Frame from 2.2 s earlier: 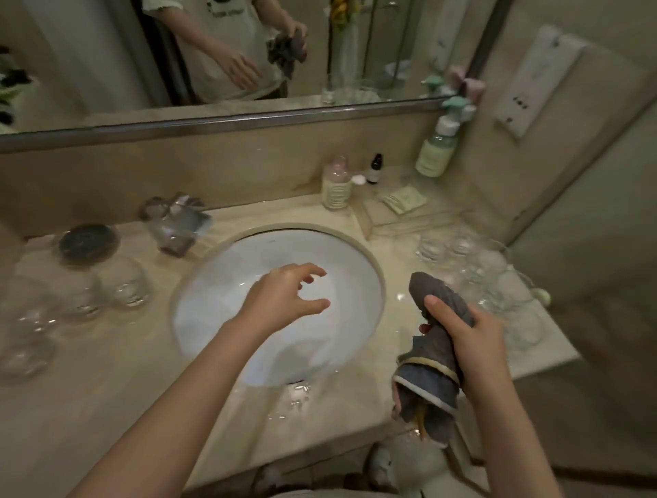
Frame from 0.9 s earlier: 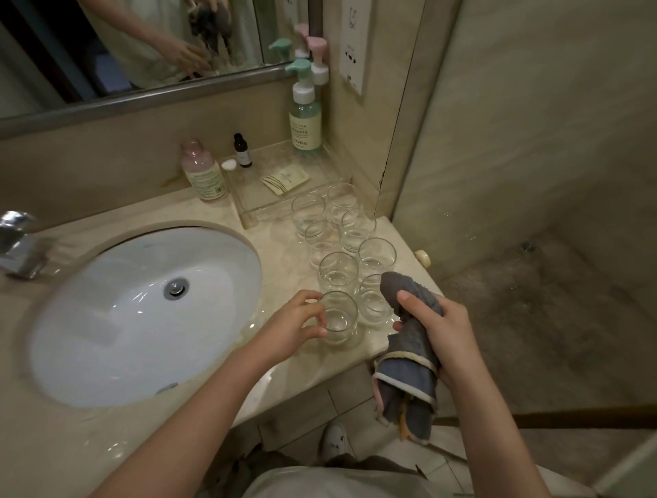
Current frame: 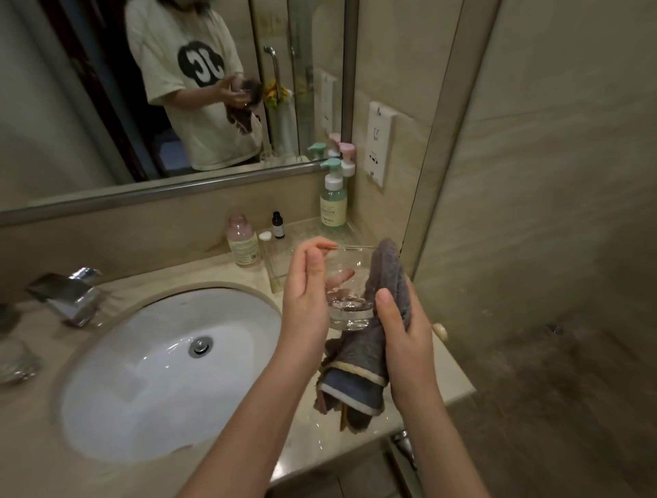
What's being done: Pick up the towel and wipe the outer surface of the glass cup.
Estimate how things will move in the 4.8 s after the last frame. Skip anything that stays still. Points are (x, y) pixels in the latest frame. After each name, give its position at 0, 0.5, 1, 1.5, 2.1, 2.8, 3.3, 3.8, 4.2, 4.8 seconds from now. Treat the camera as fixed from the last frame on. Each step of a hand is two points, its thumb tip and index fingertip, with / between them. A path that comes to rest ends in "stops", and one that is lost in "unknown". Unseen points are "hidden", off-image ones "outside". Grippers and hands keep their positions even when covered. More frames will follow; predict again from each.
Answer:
gray towel with colored trim: (364, 349) (359, 325) (348, 321) (352, 317) (317, 305) (279, 303) (211, 309) (1, 340) outside outside
clear glass cup: (348, 287) (339, 259) (325, 251) (328, 248) (289, 229) (234, 237) (148, 249) outside outside outside
left hand: (318, 242)/(343, 243) (320, 195)/(330, 199) (351, 222)/(314, 168) (307, 204)/(303, 164) (280, 194)/(284, 176) (207, 210)/(248, 192) (158, 246)/(116, 161) outside outside outside
right hand: (372, 291)/(376, 265) (370, 264)/(369, 225) (356, 256)/(360, 212) (364, 252)/(363, 211) (326, 229)/(320, 201) (280, 235)/(276, 200) (207, 248)/(212, 201) outside/(22, 213) outside outside

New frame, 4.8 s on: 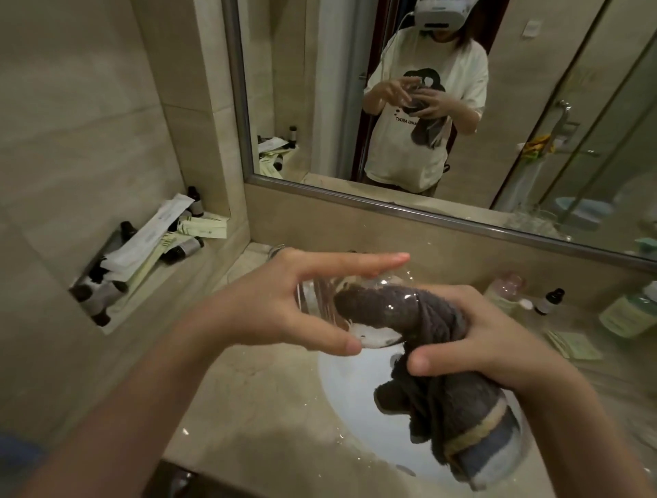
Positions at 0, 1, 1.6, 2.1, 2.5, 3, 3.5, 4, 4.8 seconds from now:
gray towel with colored trim: (447, 380) (410, 352) (405, 375) (402, 401) (412, 422) (467, 451) (475, 431) (421, 392) (361, 375)
clear glass cup: (359, 308) (333, 288) (336, 300) (336, 327) (353, 346) (407, 366) (422, 345) (364, 313) (291, 310)
left hand: (364, 344)/(409, 250) (340, 327)/(372, 262) (337, 322)/(365, 265) (338, 351)/(365, 290) (350, 374)/(389, 301) (406, 369)/(451, 302) (427, 366)/(472, 286) (374, 329)/(405, 263) (308, 330)/(333, 275)
right hand: (402, 363)/(364, 316) (367, 331)/(367, 328) (376, 362)/(368, 347) (367, 399)/(371, 374) (380, 390)/(382, 388) (419, 406)/(420, 391) (426, 391)/(422, 370) (372, 362)/(369, 337) (317, 354)/(320, 343)

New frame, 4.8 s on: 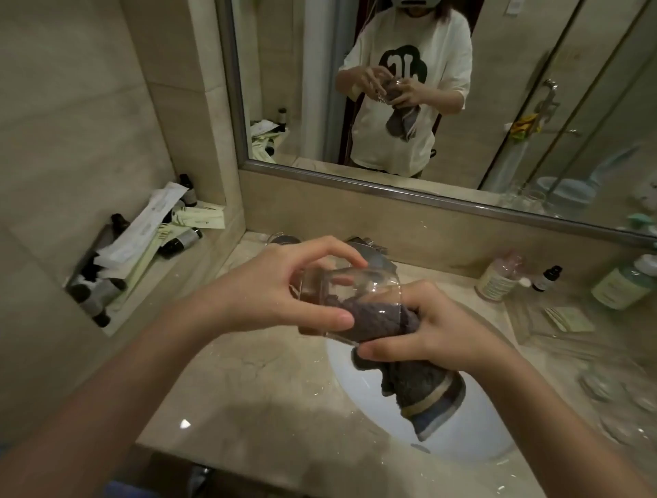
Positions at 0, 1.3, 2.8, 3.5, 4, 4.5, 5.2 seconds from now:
gray towel with colored trim: (406, 365) (344, 364) (365, 373) (529, 446) outside outside outside
clear glass cup: (351, 303) (270, 314) (266, 310) (287, 301) stops
left hand: (354, 322)/(372, 263) (278, 336)/(276, 291) (280, 326)/(267, 287) (417, 360)/(411, 336) (581, 423)/(577, 397) (627, 431)/(632, 412) (622, 419)/(636, 418)
right hand: (356, 345)/(358, 334) (330, 324)/(338, 328) (359, 333)/(361, 337) (538, 392)/(533, 390) outside outside outside

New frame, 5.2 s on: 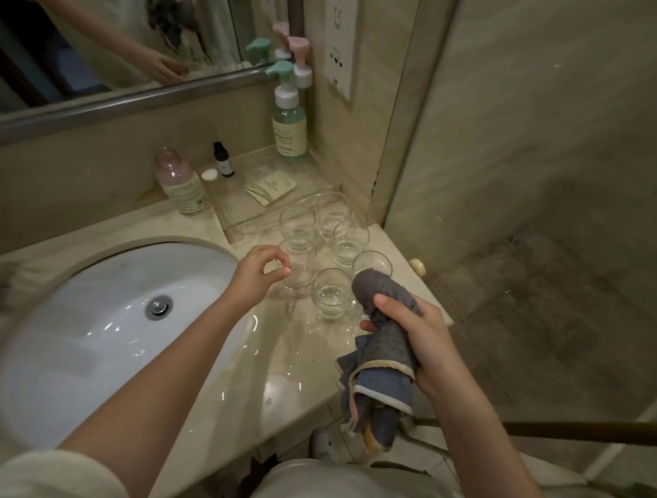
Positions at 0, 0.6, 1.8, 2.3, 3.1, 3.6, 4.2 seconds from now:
gray towel with colored trim: (382, 356) (287, 306) (196, 358) (202, 335) (234, 355) (232, 377) (242, 378)
clear glass cup: (298, 267) (255, 248) (134, 238) (124, 227) (144, 231) (147, 241) (152, 250)
left hand: (291, 271)/(289, 268) (212, 233)/(215, 218) (148, 216)/(16, 94) outside (123, 236)/outside unknown
right hand: (373, 299)/(371, 299) (276, 244)/(281, 222) (173, 244)/(184, 131) (175, 228)/(183, 133) (232, 243)/(234, 135) (240, 271)/(216, 160) (237, 254)/(228, 164)

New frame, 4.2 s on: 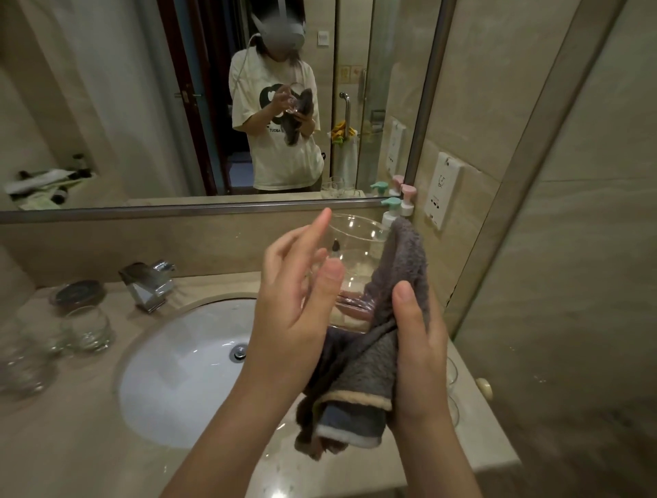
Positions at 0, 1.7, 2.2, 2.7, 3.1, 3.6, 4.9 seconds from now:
gray towel with colored trim: (364, 354) hidden (58, 347) outside outside outside outside
clear glass cup: (350, 273) (118, 265) outside outside outside outside outside
left hand: (342, 263)/(332, 201) (149, 315)/(116, 215) outside/(25, 265) outside outside outside outside

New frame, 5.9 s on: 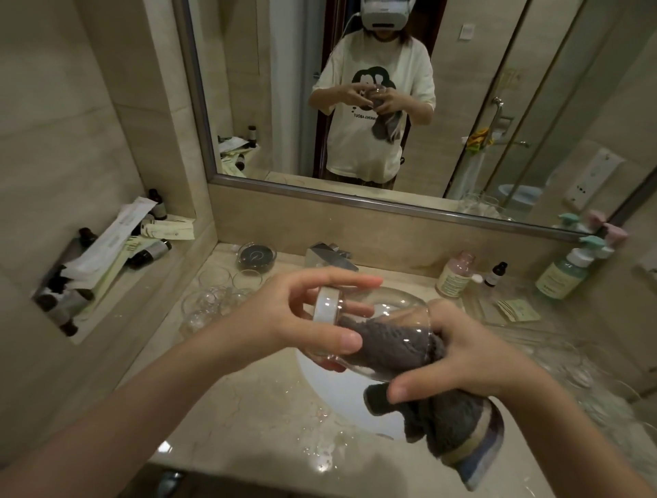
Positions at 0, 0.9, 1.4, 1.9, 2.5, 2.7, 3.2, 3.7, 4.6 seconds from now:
gray towel with colored trim: (436, 398) (345, 382) (335, 336) (346, 347) (346, 354) (347, 356) (344, 360) (364, 372) (586, 482)
clear glass cup: (372, 331) (285, 334) (240, 319) (263, 308) (271, 315) (271, 319) stops
left hand: (357, 350)/(386, 281) (289, 389)/(318, 294) (247, 335)/(253, 291) (273, 328)/(267, 286) (280, 326)/(269, 292) (282, 330)/(270, 295) (282, 335)/(267, 301) (292, 316)/(288, 298) (492, 393)/(478, 371)
right hand: (385, 381)/(382, 368) (288, 373)/(285, 357) (305, 307)/(309, 304) (329, 308)/(333, 310) (334, 313)/(339, 320) (338, 315)/(341, 322) (339, 317)/(343, 327) (365, 328)/(365, 337) (596, 426)/(591, 429)

